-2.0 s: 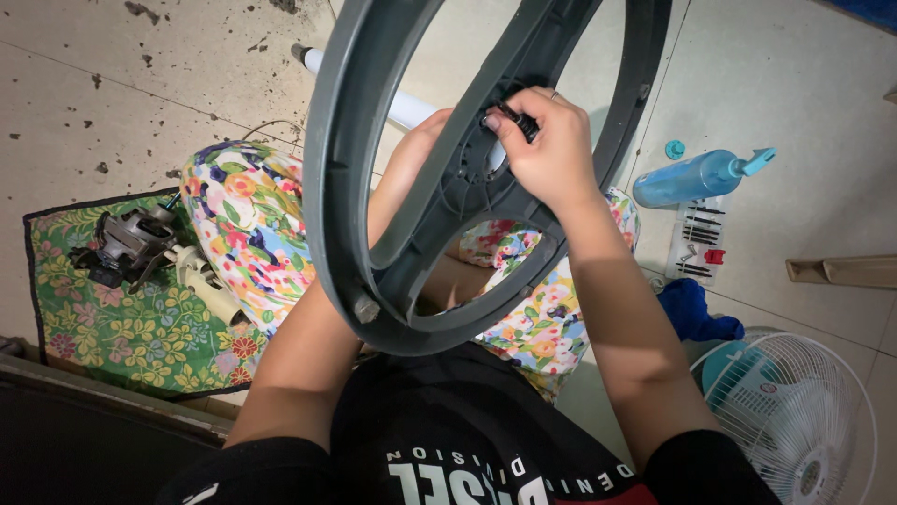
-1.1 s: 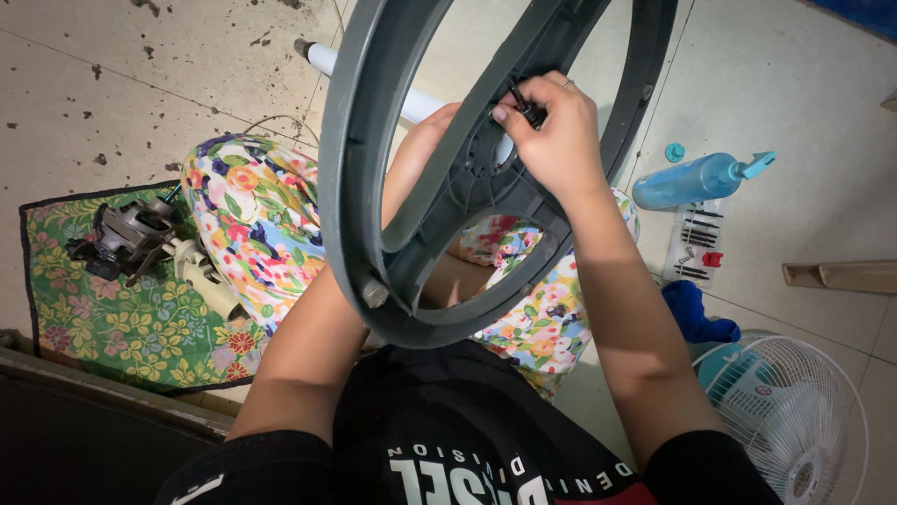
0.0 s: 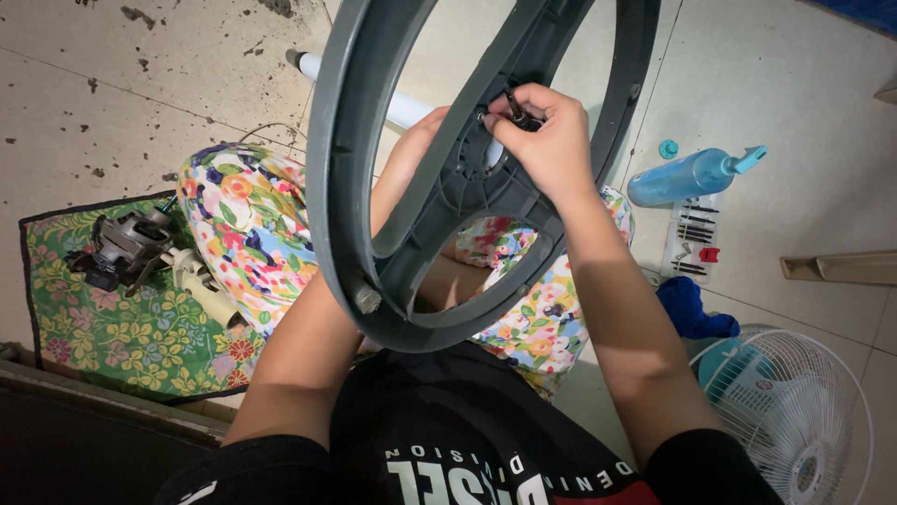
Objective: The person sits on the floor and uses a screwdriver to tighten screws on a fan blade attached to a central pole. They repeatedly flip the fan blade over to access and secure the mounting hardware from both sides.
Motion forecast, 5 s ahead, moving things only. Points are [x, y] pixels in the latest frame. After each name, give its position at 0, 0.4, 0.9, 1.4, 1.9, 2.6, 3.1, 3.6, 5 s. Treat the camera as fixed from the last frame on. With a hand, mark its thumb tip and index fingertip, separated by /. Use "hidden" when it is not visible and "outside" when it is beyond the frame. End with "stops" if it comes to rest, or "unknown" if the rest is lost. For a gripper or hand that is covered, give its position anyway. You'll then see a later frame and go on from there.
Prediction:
round gray fan base with white pole: [476, 157] [476, 155] [475, 154] [474, 157] [475, 155] [476, 151] [475, 152] [478, 156] [509, 68]
stubby black and gray screwdriver: [526, 119] [537, 139] [533, 172] [517, 179] [512, 180] [513, 176] [520, 165] [525, 161] hidden
left hand: [451, 123]/[471, 117] [453, 122]/[475, 114] [454, 118]/[479, 115] [454, 121]/[475, 116] [457, 118]/[466, 104] [455, 118]/[468, 102] [456, 118]/[473, 101] [457, 118]/[477, 115] [477, 68]/[484, 9]
right hand: [491, 120]/[497, 111] [519, 106]/[521, 97] [507, 171]/[498, 114] [496, 185]/[482, 117] [492, 182]/[482, 109] [492, 177]/[484, 109] [504, 170]/[484, 108] [509, 163]/[485, 110] [503, 126]/[488, 112]

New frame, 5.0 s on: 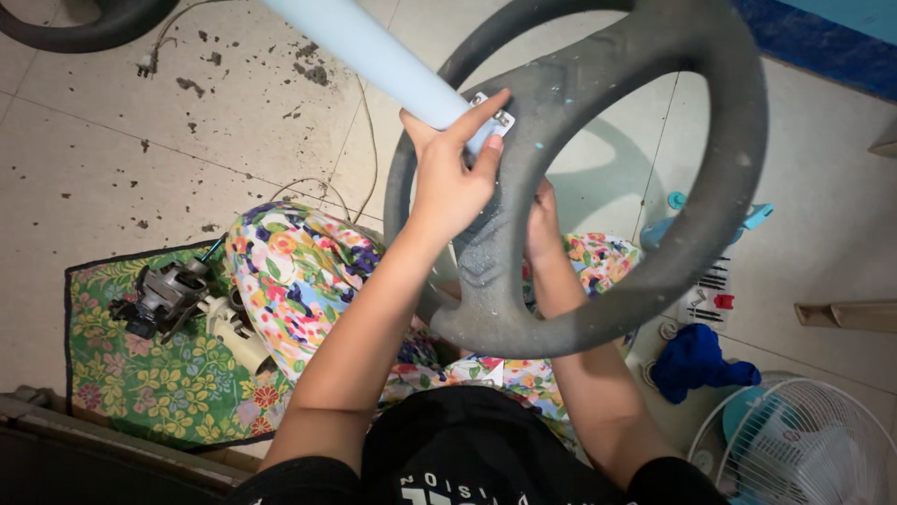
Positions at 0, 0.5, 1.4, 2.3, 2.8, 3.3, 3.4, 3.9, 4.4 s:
round gray fan base with white pole: [521, 140] [521, 124] [512, 110] [465, 134] [468, 142] [467, 145] [467, 145] [447, 133] [466, 142]
stubby black and gray screwdriver: hidden hidden [507, 193] [642, 204] [563, 153] [529, 139] [527, 140] [529, 140] [565, 138]
left hand: [494, 143]/[501, 96] [495, 130]/[495, 80] [477, 115]/[499, 93] [474, 141]/[499, 123] [467, 161]/[496, 140] [433, 208]/[433, 197] [445, 201]/[445, 190] [529, 90]/[511, 41] [505, 103]/[488, 68]
right hand: [515, 185]/[501, 172] [508, 174]/[501, 160] [511, 162]/[498, 154] [649, 189]/[659, 180] [549, 162]/[564, 140] [523, 153]/[523, 127] [523, 153]/[522, 126] [523, 154]/[522, 126] [553, 160]/[562, 127]

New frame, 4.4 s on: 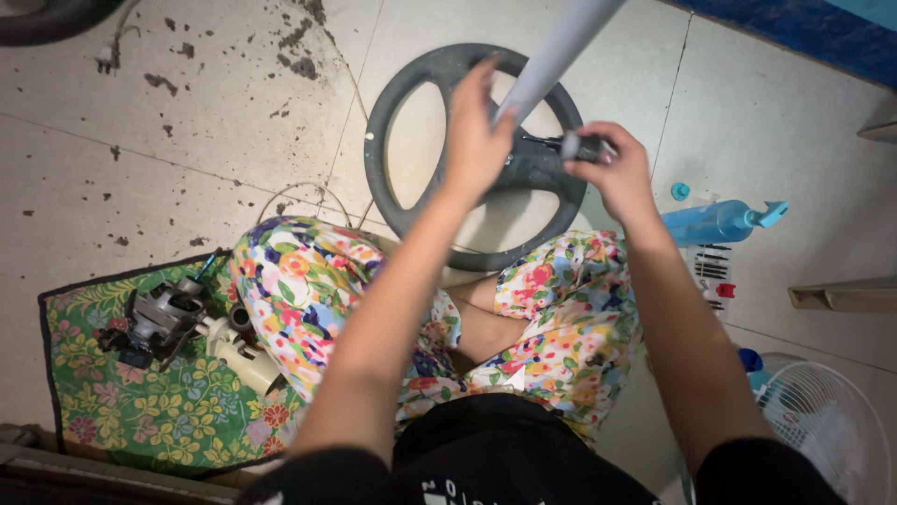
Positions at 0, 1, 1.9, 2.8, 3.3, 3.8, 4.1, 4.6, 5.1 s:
stubby black and gray screwdriver: [583, 147] [628, 202] [633, 205] [588, 169] [616, 202] [626, 209] [626, 209] [623, 218] [626, 222]
left hand: [525, 113]/[508, 75] [604, 195]/[596, 146] [600, 198]/[580, 139] [534, 156]/[525, 122] [587, 185]/[577, 194] [598, 202]/[598, 152] [601, 205]/[586, 141] [600, 209]/[583, 151] [606, 211]/[579, 143]
right hand: [570, 170]/[581, 136] [632, 218]/[646, 187] [608, 221]/[646, 196] [597, 182]/[598, 156] [601, 222]/[632, 186] [616, 232]/[649, 195] [610, 233]/[650, 198] [614, 241]/[646, 205] [620, 243]/[645, 209]

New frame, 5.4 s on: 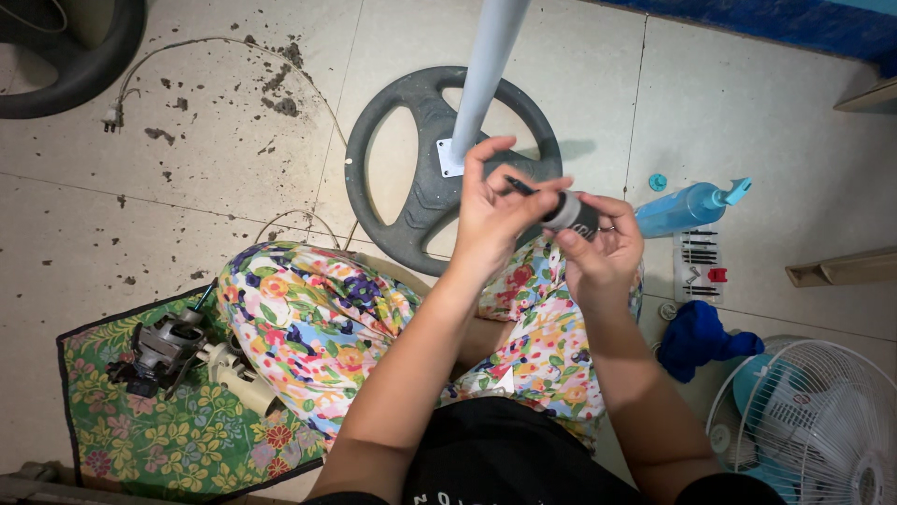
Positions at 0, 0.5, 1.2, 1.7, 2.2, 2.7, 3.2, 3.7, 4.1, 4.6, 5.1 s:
round gray fan base with white pole: [447, 164] [447, 164] [447, 164] [468, 171] [479, 166] [489, 160] [485, 160] [470, 163] stops
stubby black and gray screwdriver: [566, 212] [570, 214] [573, 213] [575, 187] [551, 144] [533, 144] [527, 151] [529, 149] [532, 150] [525, 147] [510, 148]
left hand: [549, 201]/[514, 139] [548, 202]/[525, 150] [552, 205]/[525, 150] [535, 42]/[480, 4] unknown
right hand: [569, 230]/[587, 197] [571, 232]/[584, 198] [585, 227]/[589, 201] [565, 195]/[576, 172] [543, 154]/[548, 127] [529, 153]/[528, 128] [520, 159]/[519, 132] [522, 159]/[525, 133] [523, 160]/[527, 134] [518, 160]/[519, 134] [515, 163]/[501, 138]

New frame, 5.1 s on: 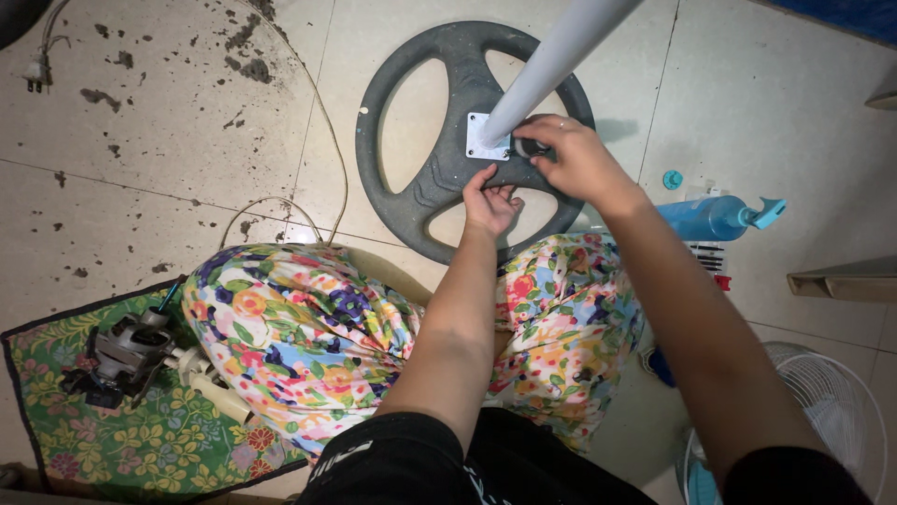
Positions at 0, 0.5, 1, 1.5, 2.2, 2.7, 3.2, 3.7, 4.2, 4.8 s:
right hand: [534, 162]/[520, 131] [525, 163]/[511, 140] [521, 150]/[546, 133] [544, 174]/[520, 158] [548, 161]/[513, 147] [524, 148]/[550, 135] [550, 165]/[519, 150] [523, 144]/[550, 144] [559, 154]/[528, 146] [536, 154]/[536, 127]

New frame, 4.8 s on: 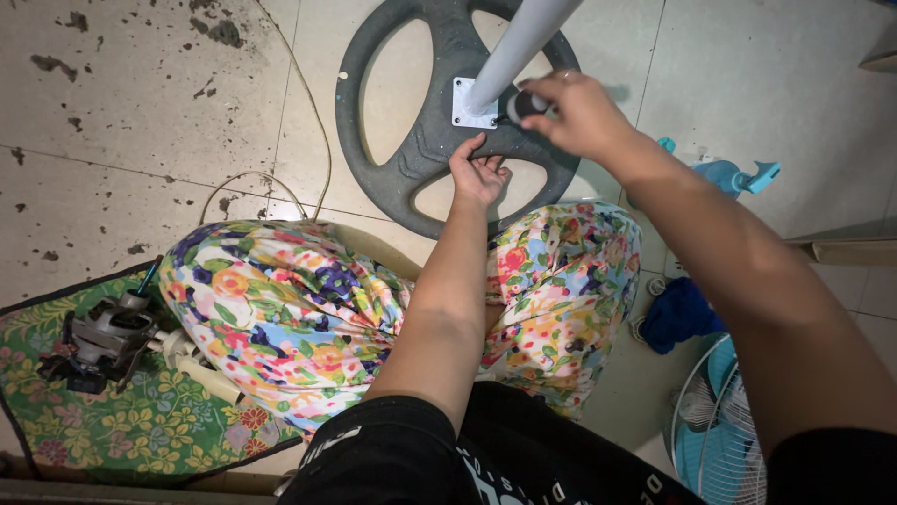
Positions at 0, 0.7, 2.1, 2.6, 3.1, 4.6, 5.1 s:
right hand: [528, 124]/[527, 95] [515, 113]/[530, 104] [506, 110]/[538, 97] [515, 137]/[497, 113] [519, 122]/[512, 97] [519, 136]/[504, 117] [511, 111]/[536, 99]

